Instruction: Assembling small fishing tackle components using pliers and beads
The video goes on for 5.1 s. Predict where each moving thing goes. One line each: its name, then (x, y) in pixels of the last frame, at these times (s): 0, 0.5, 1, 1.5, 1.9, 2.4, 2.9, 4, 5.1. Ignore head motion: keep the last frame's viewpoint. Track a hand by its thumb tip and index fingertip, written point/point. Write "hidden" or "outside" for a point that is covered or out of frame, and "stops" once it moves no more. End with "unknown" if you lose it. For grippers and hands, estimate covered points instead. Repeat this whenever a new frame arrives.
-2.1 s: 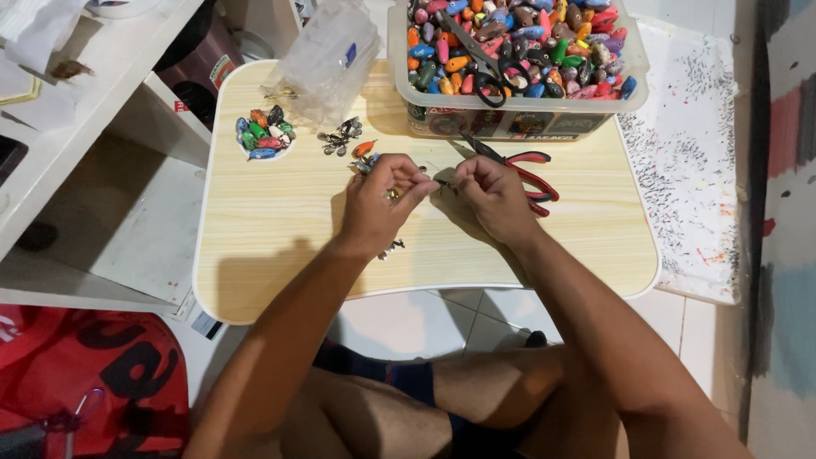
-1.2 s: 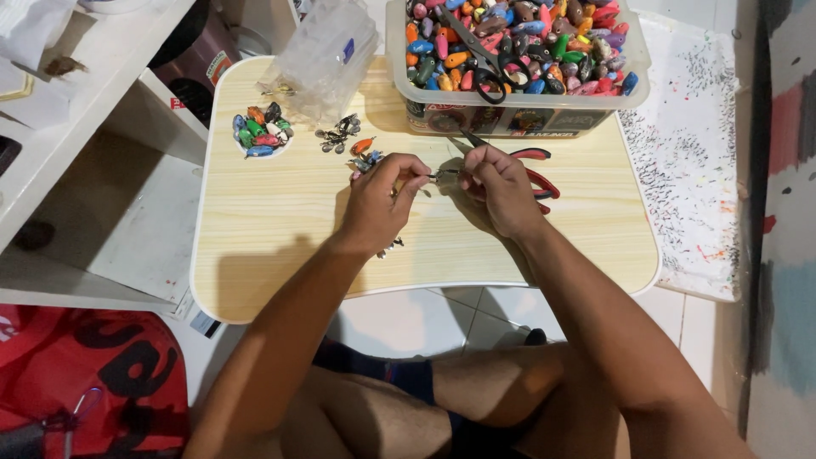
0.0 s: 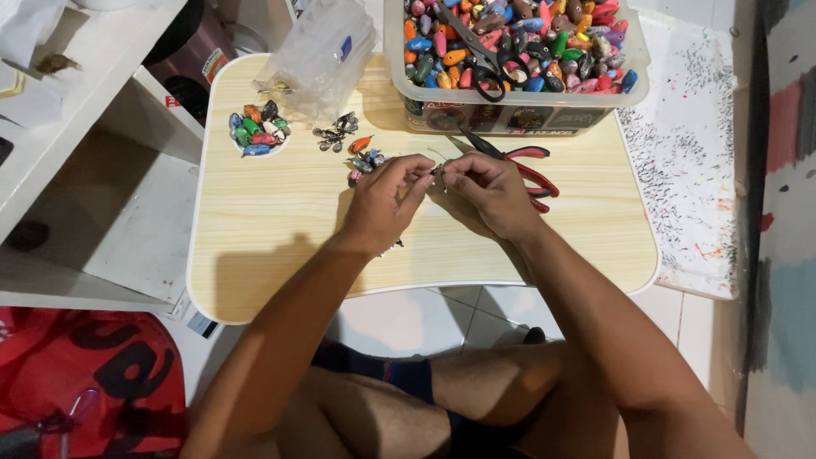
thin wire leader: (437, 161) (439, 158) (440, 158) (440, 159) (440, 159) (434, 160) (434, 163) (412, 102) (426, 116)
left hand: (425, 179)/(429, 163) (427, 177)/(431, 164) (425, 176)/(430, 165) (425, 176)/(432, 166) (427, 176)/(430, 167) (417, 172)/(424, 154) (428, 176)/(431, 167) (403, 123)/(400, 96) (405, 125)/(414, 108)
right hand: (440, 181)/(437, 178) (438, 189)/(440, 175) (441, 179)/(439, 177) (438, 179)/(440, 179) (437, 183)/(441, 178) (433, 193)/(438, 174) (444, 174)/(440, 161) (432, 108)/(422, 97) (478, 162)/(458, 163)

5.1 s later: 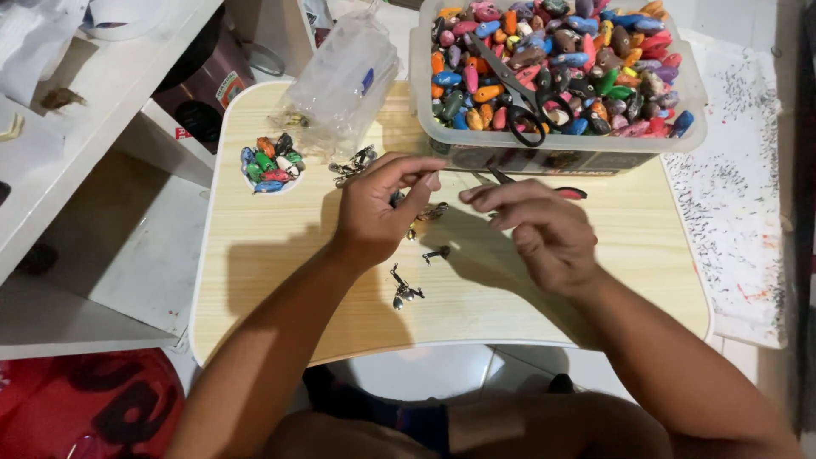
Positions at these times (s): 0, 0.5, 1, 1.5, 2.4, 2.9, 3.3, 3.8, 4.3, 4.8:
black scissors: (515, 91) (515, 91) (515, 91) (515, 91) (515, 91) (515, 91) (515, 91) (515, 91) (517, 99) (586, 49)
thin wire leader: (455, 171) (449, 183) (451, 203) (460, 196) (458, 212) (457, 213) (460, 196) (464, 181) (373, 120) (381, 107)
left hand: (432, 180)/(442, 163) (433, 182)/(446, 165) (462, 229)/(464, 177) (445, 208)/(452, 194) (451, 211)/(453, 220) (451, 213)/(456, 224) (459, 211)/(461, 204) (426, 193)/(443, 198) (343, 127)/(356, 138) (344, 128)/(361, 136)
right hand: (516, 231)/(492, 227) (496, 242)/(475, 239) (461, 216)/(451, 215) (476, 202)/(473, 194) (474, 210)/(472, 207) (470, 214)/(465, 208) (473, 210)/(464, 199) (497, 187)/(496, 182) (506, 136)/(548, 100) (576, 103)/(618, 87)

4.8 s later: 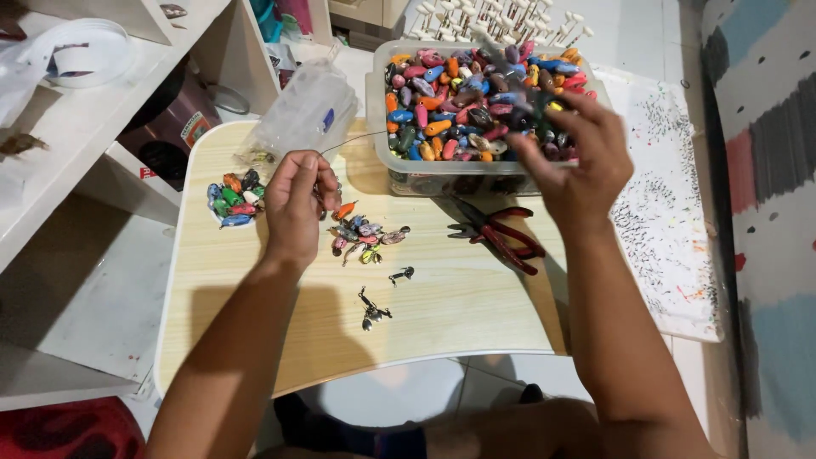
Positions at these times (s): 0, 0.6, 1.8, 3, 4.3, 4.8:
black scissors: (520, 87) (541, 98) stops
thin wire leader: (344, 140) (346, 148) (345, 156) (345, 157) (443, 249) (442, 251)
left hand: (310, 160)/(327, 167) (314, 162)/(330, 166) (315, 165)/(332, 172) (316, 165)/(332, 171) (421, 260)/(431, 260) (419, 259)/(427, 263)
right hand: (516, 132)/(549, 118) (524, 122)/(558, 111) (465, 153)/(487, 112) (418, 182)/(447, 133) (458, 170)/(472, 124) (440, 187)/(444, 157)

